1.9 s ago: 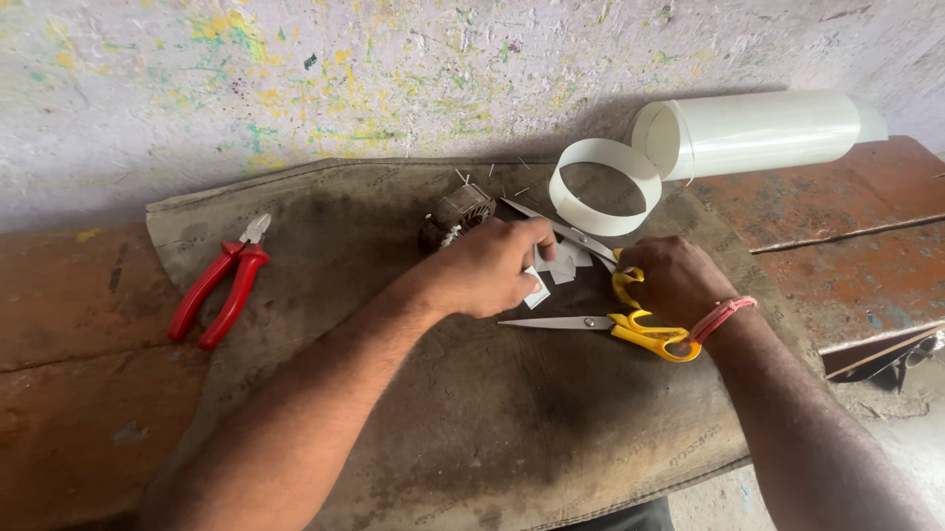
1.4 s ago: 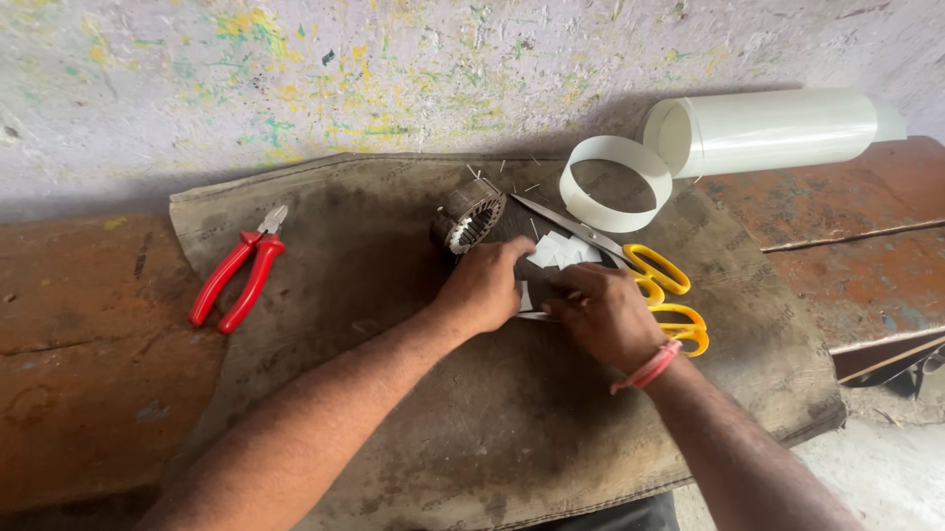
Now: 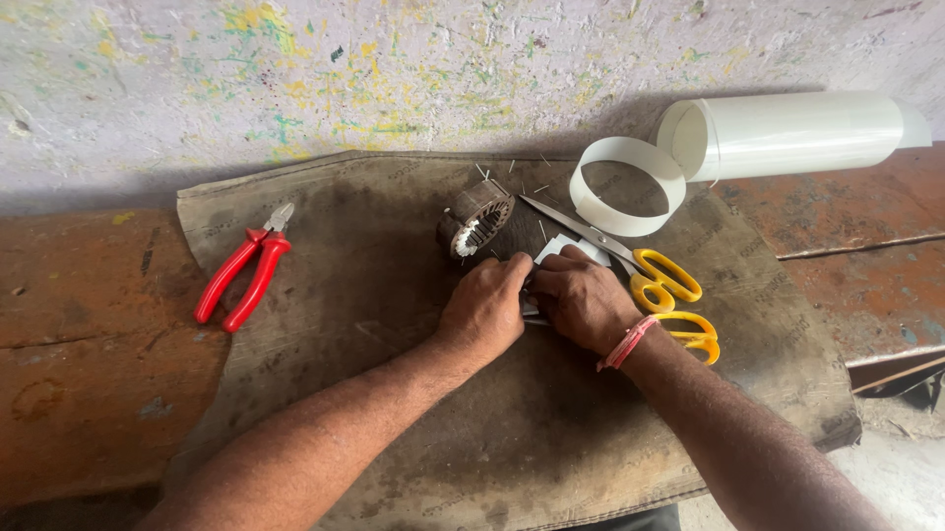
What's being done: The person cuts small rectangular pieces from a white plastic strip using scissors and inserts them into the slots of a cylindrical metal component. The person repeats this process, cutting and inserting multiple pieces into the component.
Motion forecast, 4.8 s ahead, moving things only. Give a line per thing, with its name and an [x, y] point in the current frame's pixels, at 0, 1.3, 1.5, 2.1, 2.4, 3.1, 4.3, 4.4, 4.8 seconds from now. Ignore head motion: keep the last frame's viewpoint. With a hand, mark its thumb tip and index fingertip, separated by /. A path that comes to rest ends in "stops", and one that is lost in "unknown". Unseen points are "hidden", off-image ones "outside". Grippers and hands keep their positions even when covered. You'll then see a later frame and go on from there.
yellow-handled scissors: [632, 329] [687, 321] [649, 321] [633, 322] [633, 326] [640, 323] [637, 336] stops
small white plastic piece: [529, 302] [537, 292] [541, 291] [538, 295] [536, 294] [541, 287] [540, 283] [540, 283] [541, 293]
left hand: [510, 290]/[521, 265] [538, 305]/[530, 244] [528, 313]/[535, 235] [521, 309]/[534, 234] [519, 314]/[532, 236] [533, 327]/[499, 244] [508, 306]/[544, 237] stops
right hand: [542, 300]/[535, 293] [600, 300]/[596, 290] [563, 286]/[571, 284] [544, 286]/[550, 284] [546, 285]/[556, 284] [547, 313]/[555, 288] [559, 324]/[546, 304] stops

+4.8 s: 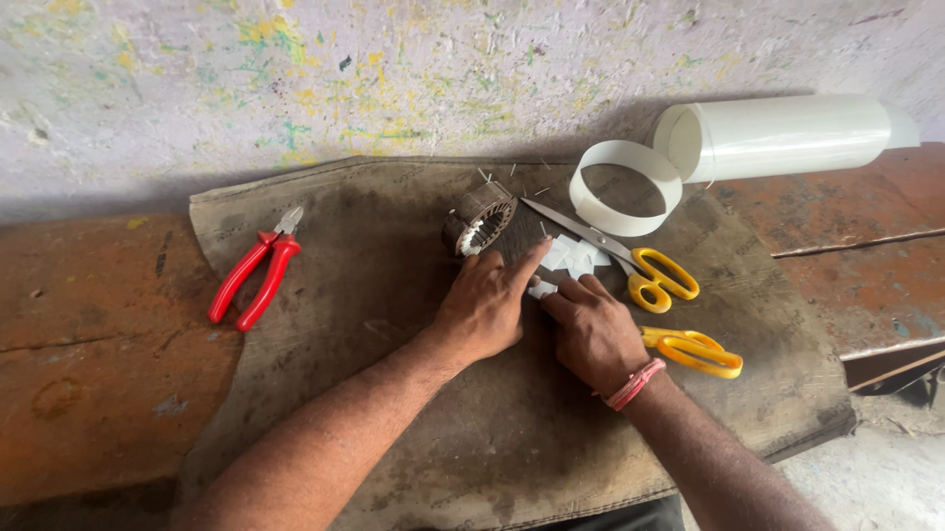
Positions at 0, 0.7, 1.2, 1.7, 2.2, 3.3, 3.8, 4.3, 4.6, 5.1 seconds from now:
slotted cylindrical metal stator: [480, 220] [480, 220] [480, 220] [480, 220] [480, 220] [472, 206] [477, 199] [489, 201] [492, 201] [498, 203]
small white plastic piece: [542, 289] [541, 286] [536, 277] [537, 279] [533, 285] [499, 221] [494, 218] [498, 225] [503, 225] [511, 225]
left hand: [509, 299]/[544, 238] [505, 273]/[528, 243] [534, 273]/[536, 256] [522, 272]/[527, 267] [516, 282]/[520, 284] [456, 155]/[459, 165] [457, 151]/[460, 169] [478, 160]/[481, 172] [491, 166]/[491, 173] [498, 169]/[492, 170]
right hand: [562, 325]/[545, 305] [557, 294]/[552, 277] [547, 288]/[549, 281] [534, 294]/[533, 260] [539, 302]/[533, 273] [502, 232]/[507, 219] [496, 222]/[502, 220] [501, 226]/[502, 224] [502, 235]/[500, 221] [526, 223]/[520, 214]

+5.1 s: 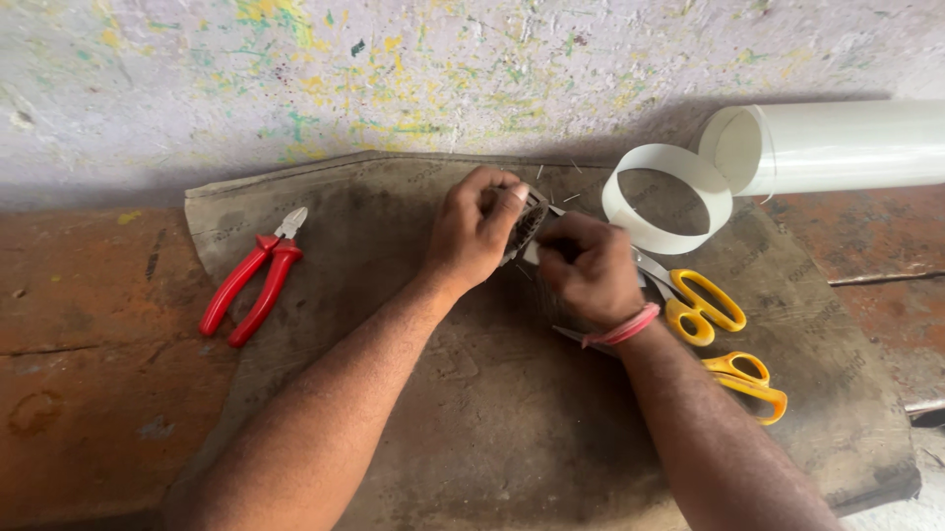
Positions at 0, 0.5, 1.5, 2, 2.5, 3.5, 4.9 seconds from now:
small white plastic piece: [532, 252] [551, 232] [554, 233] [529, 251] [515, 251] [517, 263] [552, 230]
left hand: [519, 190]/[513, 189] [542, 226]/[537, 223] [539, 224]/[537, 227] [515, 204]/[500, 154] [497, 200]/[495, 158] [517, 216]/[514, 171] [536, 216]/[531, 221]
right hand: [549, 251]/[542, 240] [560, 231]/[566, 225] [550, 244]/[556, 220] [527, 262]/[536, 247] [518, 254]/[525, 252] [525, 278]/[511, 254] [542, 238]/[553, 215]

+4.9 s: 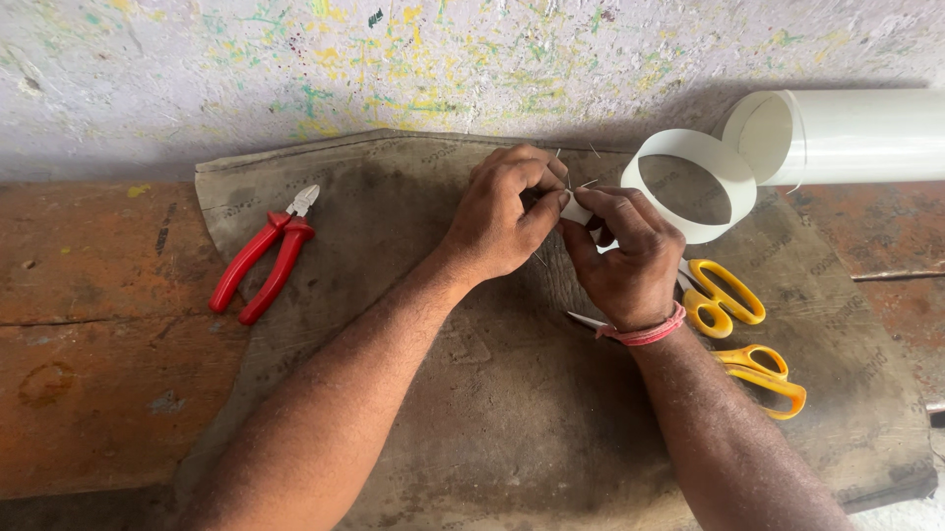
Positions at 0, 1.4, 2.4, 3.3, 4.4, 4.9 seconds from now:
small white plastic piece: [576, 211] [531, 238] hidden [540, 242] [539, 245] hidden
left hand: [559, 197]/[553, 202] [523, 178]/[520, 145] [536, 188]/[533, 152] stops
right hand: [566, 219]/[579, 195] [532, 241]/[535, 236] [536, 254]/[539, 236] [549, 253]/[553, 240] [541, 244]/[545, 234] [538, 240]/[570, 230]

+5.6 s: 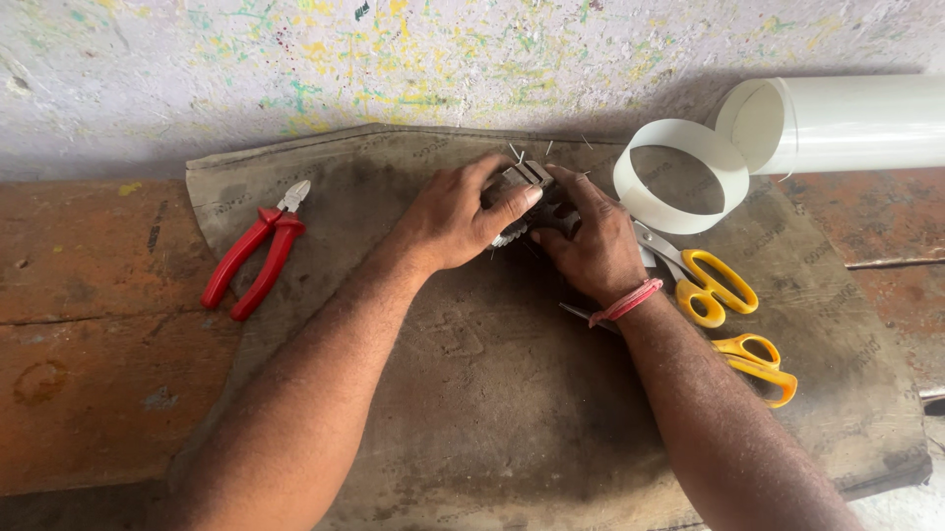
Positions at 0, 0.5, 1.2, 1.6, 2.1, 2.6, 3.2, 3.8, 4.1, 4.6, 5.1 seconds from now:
left hand: [535, 198]/[510, 167] [537, 190]/[504, 188] [530, 204]/[495, 169] [531, 199]/[501, 197] [520, 186]/[513, 188] [493, 196]/[500, 191] [496, 204]/[497, 201] [502, 201]/[502, 200] [501, 205]/[503, 202] [496, 201]/[498, 197] [499, 199]/[512, 189]
right hand: [537, 236]/[550, 163] [535, 238]/[550, 165] [532, 232]/[549, 176] [530, 232]/[549, 182] [527, 232]/[549, 174] [540, 205]/[547, 167] [546, 208]/[551, 171] [545, 208]/[555, 172] [540, 225]/[554, 173] [531, 233]/[554, 170] [537, 235]/[551, 162]

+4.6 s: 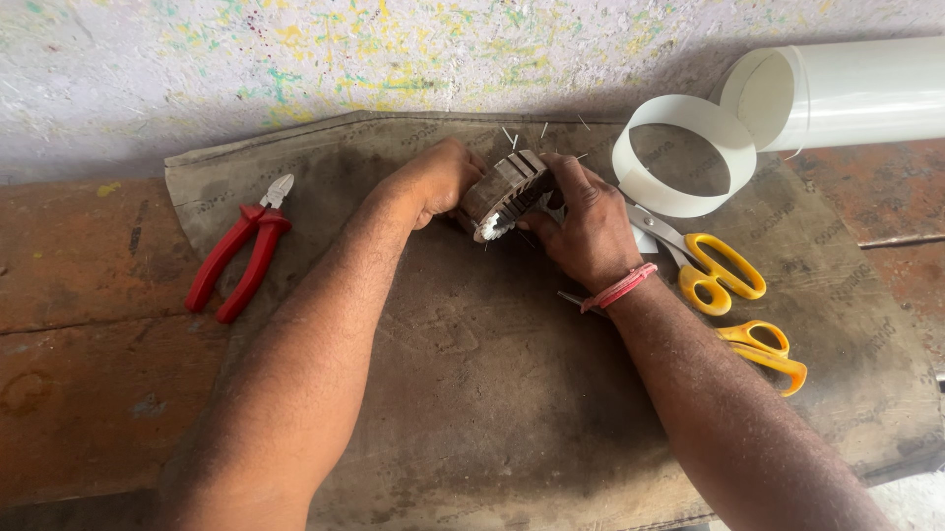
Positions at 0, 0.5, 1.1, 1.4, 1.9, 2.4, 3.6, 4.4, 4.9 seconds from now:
small white plastic piece: hidden hidden hidden hidden [580, 243] [580, 243] [591, 240] [562, 236] [553, 305]
left hand: [487, 192]/[489, 187] [489, 189]/[502, 178] [476, 196]/[499, 174] [466, 185]/[497, 164] [506, 238]/[520, 129] [514, 158]/[511, 113] [496, 151]/[491, 115] [558, 236]/[569, 218] [551, 283]/[551, 278]
right hand: [521, 223]/[542, 158] [528, 224]/[538, 149] [525, 225]/[542, 153] [528, 223]/[542, 153] [603, 169]/[620, 143] [577, 182]/[595, 160] [580, 249]/[595, 221] [578, 234]/[594, 209] [614, 288]/[631, 272]

